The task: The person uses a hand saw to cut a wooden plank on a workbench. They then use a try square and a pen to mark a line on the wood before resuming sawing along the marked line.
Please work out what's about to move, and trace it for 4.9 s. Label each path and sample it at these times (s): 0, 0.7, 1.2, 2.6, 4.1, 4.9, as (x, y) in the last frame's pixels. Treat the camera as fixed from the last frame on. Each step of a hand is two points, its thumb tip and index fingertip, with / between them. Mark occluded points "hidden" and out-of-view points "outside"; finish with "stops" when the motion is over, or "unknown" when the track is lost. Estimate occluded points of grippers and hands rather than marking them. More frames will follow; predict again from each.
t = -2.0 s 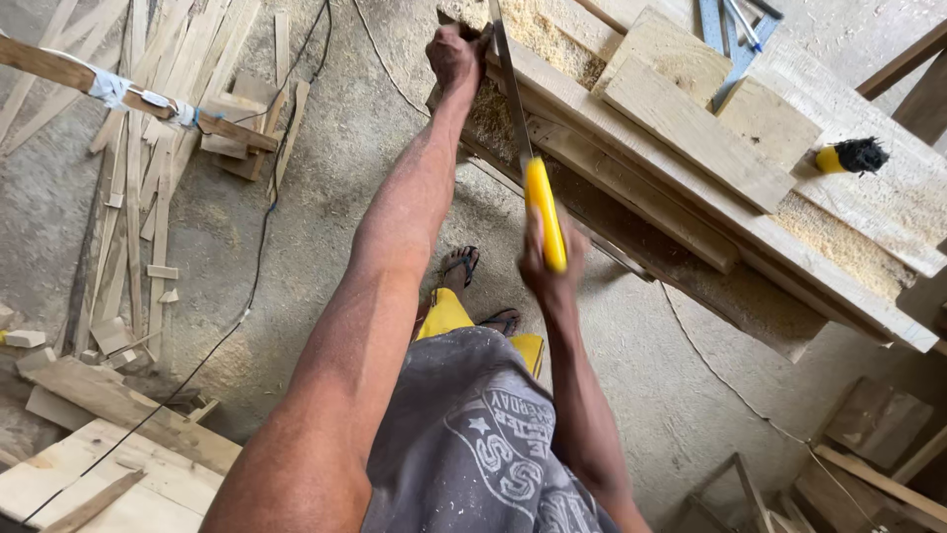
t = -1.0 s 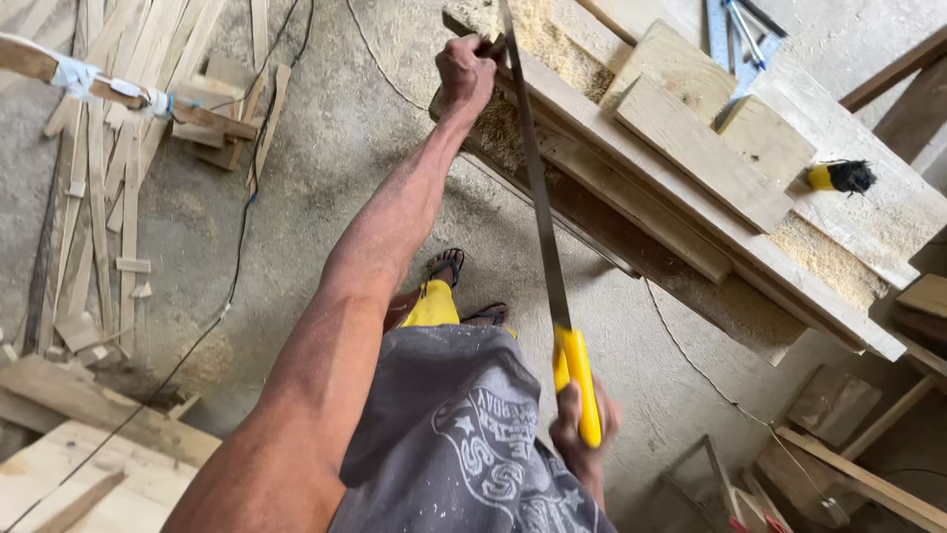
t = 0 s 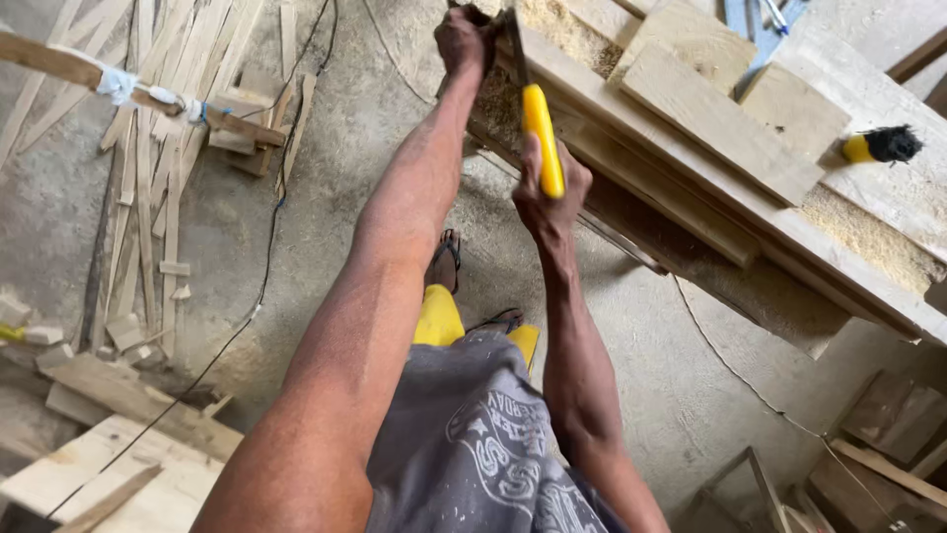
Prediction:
hand saw with yellow handle: (531, 92) (530, 60) (545, 169) (531, 85) (553, 223) (571, 360)
left hand: (468, 14)/(482, 21) (478, 16)/(483, 12) (476, 8)/(479, 3) (464, 11)/(481, 23) (484, 13)/(488, 7) (490, 33)/(490, 16)
right hand: (542, 166)/(538, 174) (543, 149)/(539, 151) (550, 232)/(548, 225) (536, 163)/(533, 181) (555, 281)/(558, 268) (572, 394)/(574, 385)

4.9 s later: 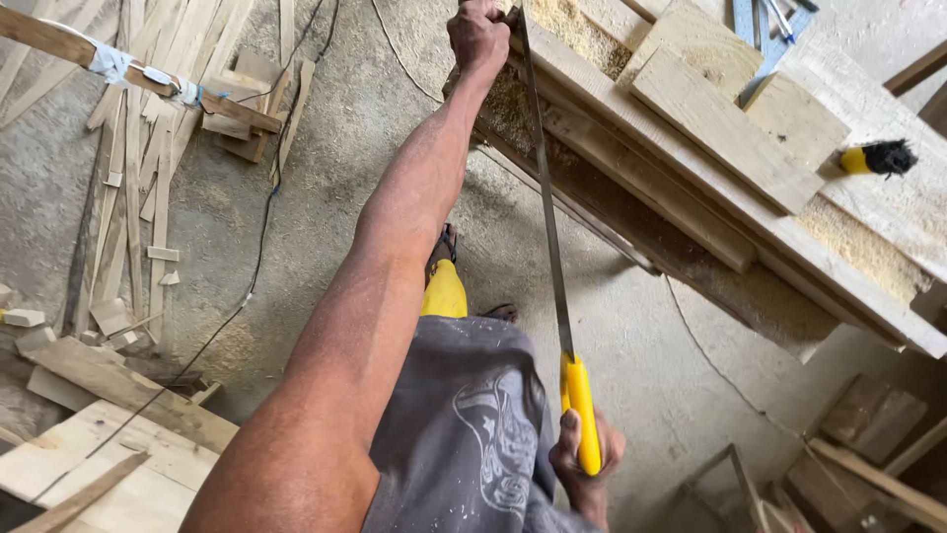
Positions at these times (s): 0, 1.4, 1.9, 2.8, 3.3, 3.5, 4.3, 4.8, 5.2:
hand saw with yellow handle: (570, 357) (566, 305) (564, 339) (544, 189) (573, 349) (538, 101) (534, 64) (542, 107) (562, 365)
left hand: (485, 30)/(486, 14) (487, 21)/(486, 6) (485, 29)/(489, 22) (478, 22)/(480, 17) (487, 25)/(491, 19) outside/(478, 10) (473, 2)/(484, 11) (467, 8)/(477, 20) (487, 25)/(488, 21)
right hand: (571, 391)/(573, 382) (564, 343)/(564, 346) (562, 372)/(565, 366) (548, 247)/(545, 234) (570, 387)/(572, 380) (538, 180)/(538, 175) (539, 145)/(537, 153) (535, 180)/(536, 171) (566, 397)/(571, 387)

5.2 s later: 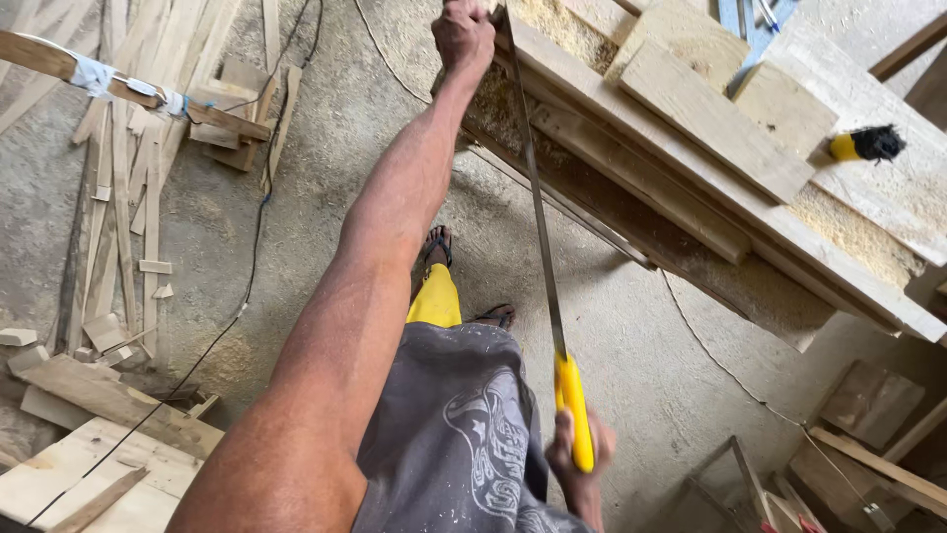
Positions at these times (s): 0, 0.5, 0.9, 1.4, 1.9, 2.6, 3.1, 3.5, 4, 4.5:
hand saw with yellow handle: (562, 357) (541, 175) (534, 132) (571, 334) (553, 273) (561, 329) (535, 127) (538, 181) (571, 357) (547, 249)
left hand: (474, 14)/(475, 10) outside (466, 19)/(470, 9) (474, 10)/(480, 15) stops
right hand: (567, 389)/(572, 378) (544, 244)/(548, 237) (534, 210)/(537, 205) (567, 366)/(568, 361) (555, 326)/(553, 320) (563, 359)/(565, 351) (536, 199)/(533, 195) (547, 251)/(546, 251) (570, 392)/(571, 389) (548, 293)/(548, 287)

